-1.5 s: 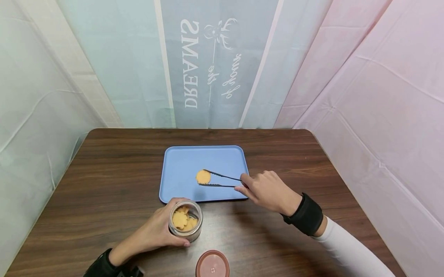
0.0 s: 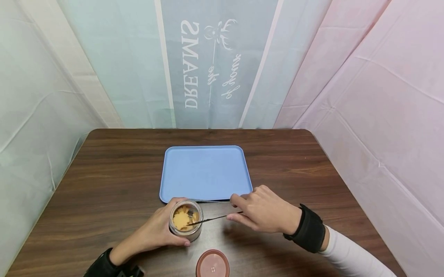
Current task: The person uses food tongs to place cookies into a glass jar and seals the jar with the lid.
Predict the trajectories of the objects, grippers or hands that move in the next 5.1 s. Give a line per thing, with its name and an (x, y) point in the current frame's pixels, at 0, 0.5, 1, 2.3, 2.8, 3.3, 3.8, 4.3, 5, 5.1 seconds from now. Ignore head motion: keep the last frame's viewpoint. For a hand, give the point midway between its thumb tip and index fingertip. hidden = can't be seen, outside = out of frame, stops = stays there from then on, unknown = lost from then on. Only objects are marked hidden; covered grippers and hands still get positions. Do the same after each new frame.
metal food tongs: (221, 209) (224, 203) (231, 193) (246, 174) stops
right hand: (238, 216) (241, 210) (243, 199) (255, 177) (256, 177) (254, 176) (253, 177) (253, 175) (225, 226) (222, 238)

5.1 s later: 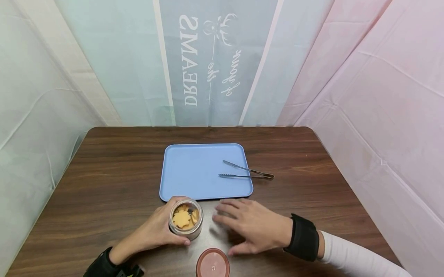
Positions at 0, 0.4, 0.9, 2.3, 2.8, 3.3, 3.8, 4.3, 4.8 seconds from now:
reddish-brown jar lid: (213, 265) (213, 265) (212, 267) (210, 223) (194, 215) (184, 219) stops
right hand: (223, 238) (212, 276) outside (210, 236) (192, 226) (180, 229) (180, 225) (179, 231) (188, 226)

